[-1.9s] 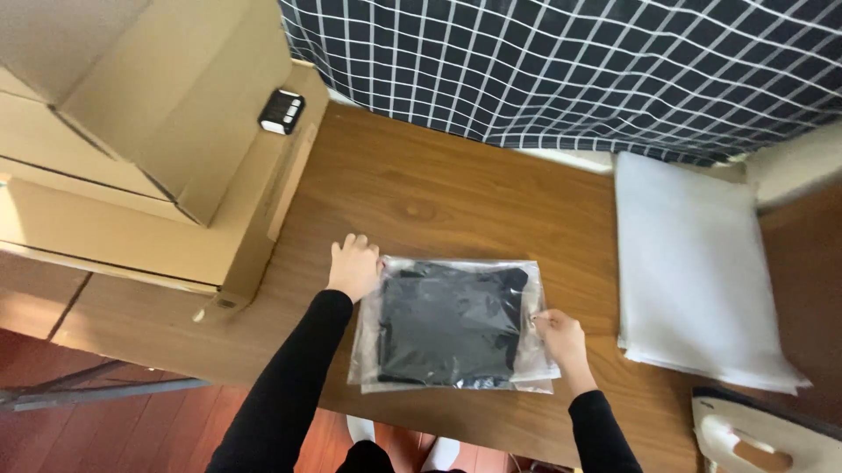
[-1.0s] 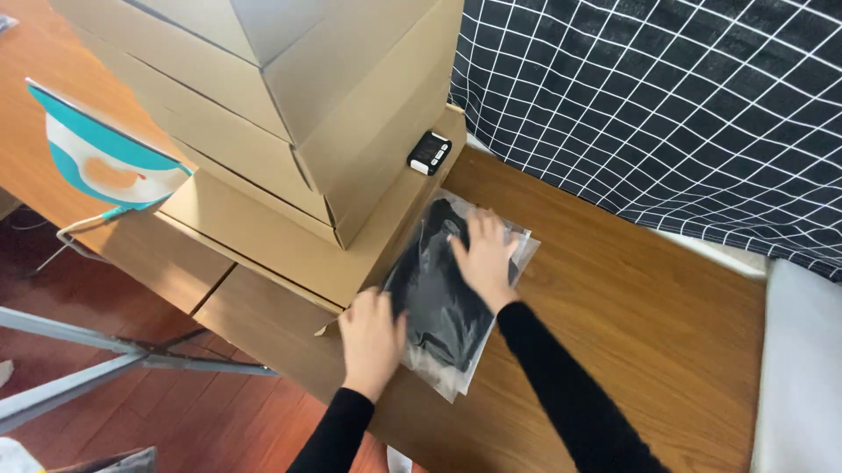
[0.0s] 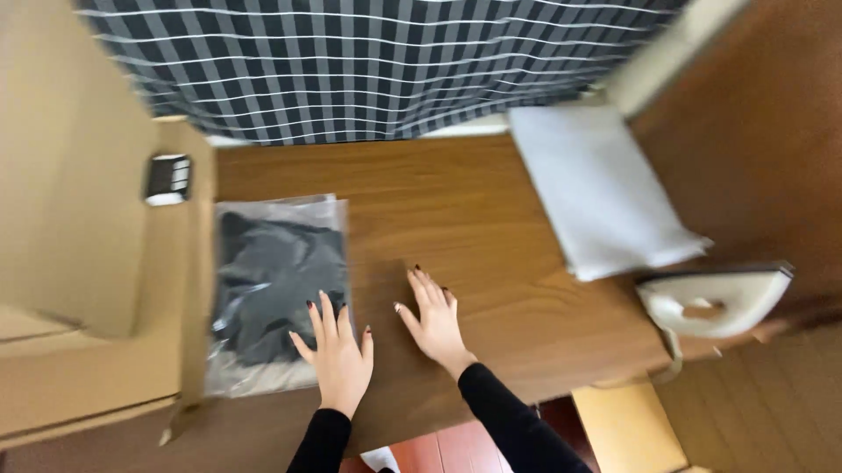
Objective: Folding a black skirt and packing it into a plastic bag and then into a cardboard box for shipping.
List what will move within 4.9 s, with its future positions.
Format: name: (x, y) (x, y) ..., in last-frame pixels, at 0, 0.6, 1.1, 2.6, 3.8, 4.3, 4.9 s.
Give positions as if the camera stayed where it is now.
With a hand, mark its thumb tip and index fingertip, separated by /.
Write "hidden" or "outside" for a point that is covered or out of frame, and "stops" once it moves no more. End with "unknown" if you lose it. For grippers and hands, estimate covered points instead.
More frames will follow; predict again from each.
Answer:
left hand: (365, 333)/(344, 310) (580, 467)/(572, 447) outside outside outside outside outside
right hand: (400, 306)/(410, 275) outside outside outside outside unknown

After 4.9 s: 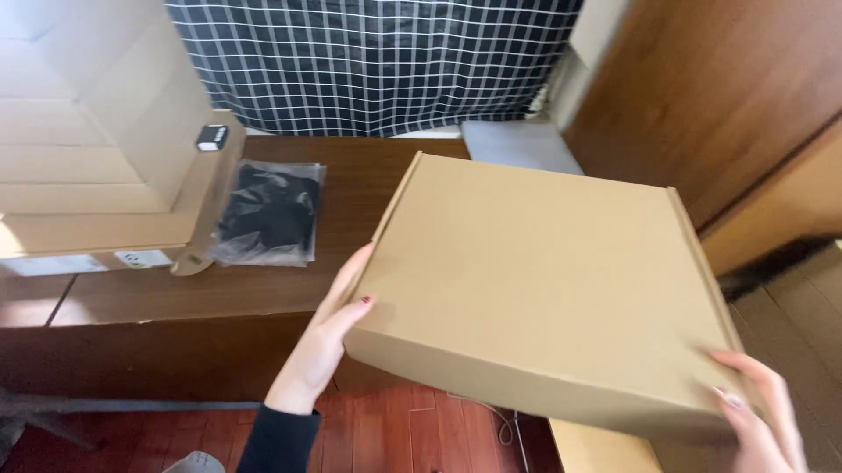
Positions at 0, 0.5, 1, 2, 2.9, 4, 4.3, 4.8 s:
brown cardboard mailer box: (539, 289) (440, 214) (414, 191) (408, 164) (408, 160) (410, 171) (410, 161) (403, 132)
left hand: (370, 297)/(375, 243) (337, 254)/(330, 224) (346, 228)/(337, 207) (371, 196)/(358, 178) (348, 197)/(336, 206) (346, 186)/(341, 223) (347, 164)/(336, 195) (342, 62)/(297, 29)
right hand: (722, 405)/(716, 362) (549, 240)/(540, 228) (496, 221)/(494, 212) (450, 194)/(469, 177) (471, 179)/(491, 196) (484, 184)/(488, 195) (487, 161)/(493, 180) (489, 95)/(509, 66)

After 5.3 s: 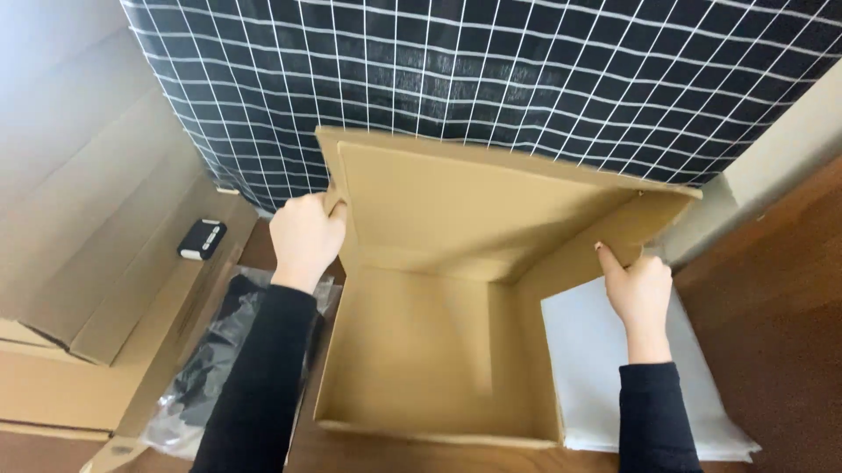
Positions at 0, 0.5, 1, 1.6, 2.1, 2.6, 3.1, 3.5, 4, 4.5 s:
black skirt in clear plastic bag: (221, 361) (221, 361) (221, 361) (221, 361) (230, 373) (233, 367) (203, 365) (215, 335) (430, 348) (435, 343)
left hand: (339, 206)/(332, 218) (356, 190)/(352, 198) (305, 267)/(302, 266) (214, 441)/(182, 462) (202, 442)/(193, 452) (203, 445)/(213, 443) (167, 449)/(188, 450) (129, 419)/(141, 417) (358, 329)/(362, 330) (388, 318)/(367, 292)
right hand: (599, 248)/(611, 269) (573, 219)/(585, 215) (539, 218)/(555, 195) (281, 289)/(281, 269) (283, 284)/(294, 274) (285, 289)/(293, 288) (272, 278)/(283, 282) (349, 256)/(353, 252) (520, 337)/(522, 340) (513, 345)/(525, 338)

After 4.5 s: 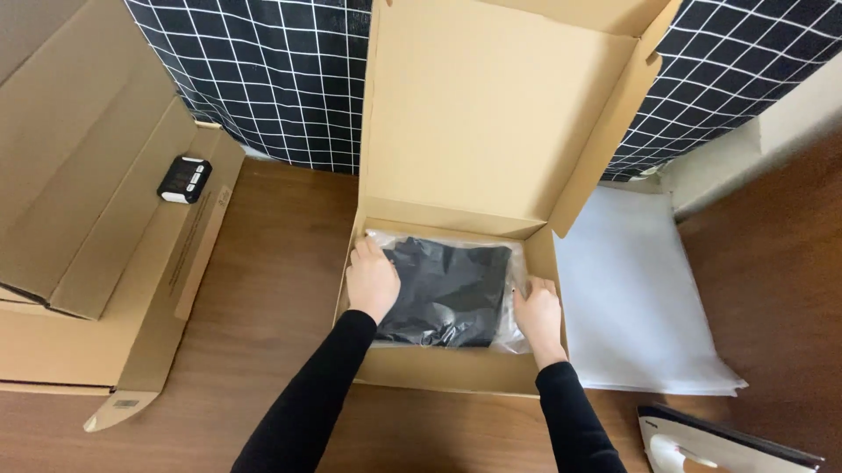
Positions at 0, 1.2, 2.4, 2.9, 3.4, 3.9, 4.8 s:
brown cardboard mailer box: (454, 289) (454, 289) (461, 288) (471, 308) (452, 264) (445, 265) (441, 264)
left hand: (389, 266)/(367, 240) (405, 138)/(372, 81) (386, 236)/(359, 219) (312, 377)/(325, 323) (318, 352)/(331, 304) (320, 362)/(326, 324) (422, 224)/(410, 196)
right hand: (516, 293)/(527, 286) (589, 158)/(654, 127) (597, 262)/(611, 251) (649, 392)/(651, 342) (583, 365)/(577, 314) (558, 377)/(557, 332) (432, 227)/(446, 201)

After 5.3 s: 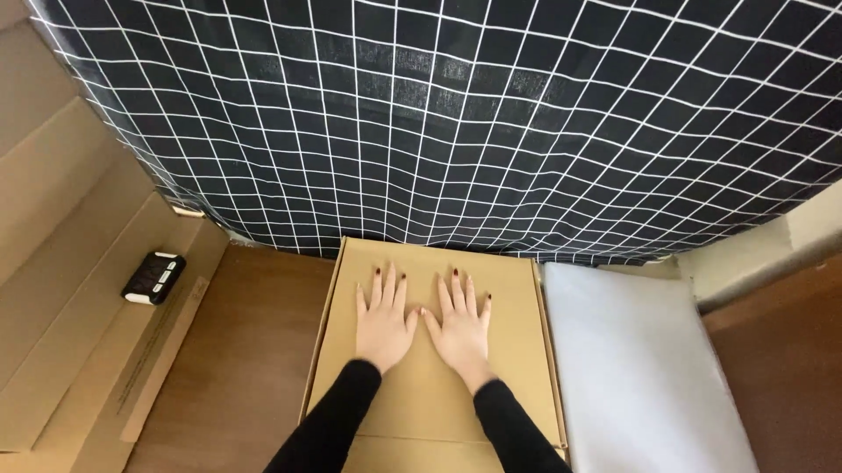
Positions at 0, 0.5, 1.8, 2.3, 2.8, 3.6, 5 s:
brown cardboard mailer box: (437, 355) (438, 368) (472, 443) (481, 379) (488, 409) (476, 369) (438, 405)
left hand: (419, 309)/(404, 277) (338, 413)/(317, 375) (231, 399)/(243, 319) (275, 292)/(273, 342) (272, 289)/(297, 344) (433, 273)/(432, 243) outside/(298, 439)
right hand: (422, 310)/(438, 278) (508, 411)/(559, 378) (711, 393)/(682, 365) (689, 319)/(695, 366) (779, 336)/(689, 304) (479, 304)/(471, 266) outside/(581, 452)

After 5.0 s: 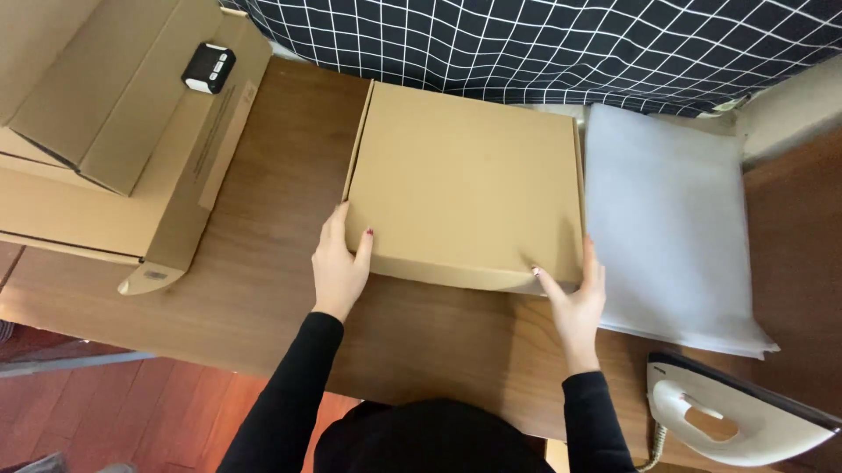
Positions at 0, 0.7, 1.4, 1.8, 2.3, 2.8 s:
brown cardboard mailer box: (467, 188) (464, 183) (464, 190) (457, 214) (425, 308) outside
left hand: (369, 233)/(346, 202) (439, 171)/(424, 136) (371, 208)/(329, 178) (365, 227)/(344, 220) (323, 320)/(311, 298) outside
right hand: (535, 271)/(588, 237) (450, 169)/(479, 137) (530, 228)/(592, 202) (527, 266)/(571, 256) (499, 366)/(548, 348) outside

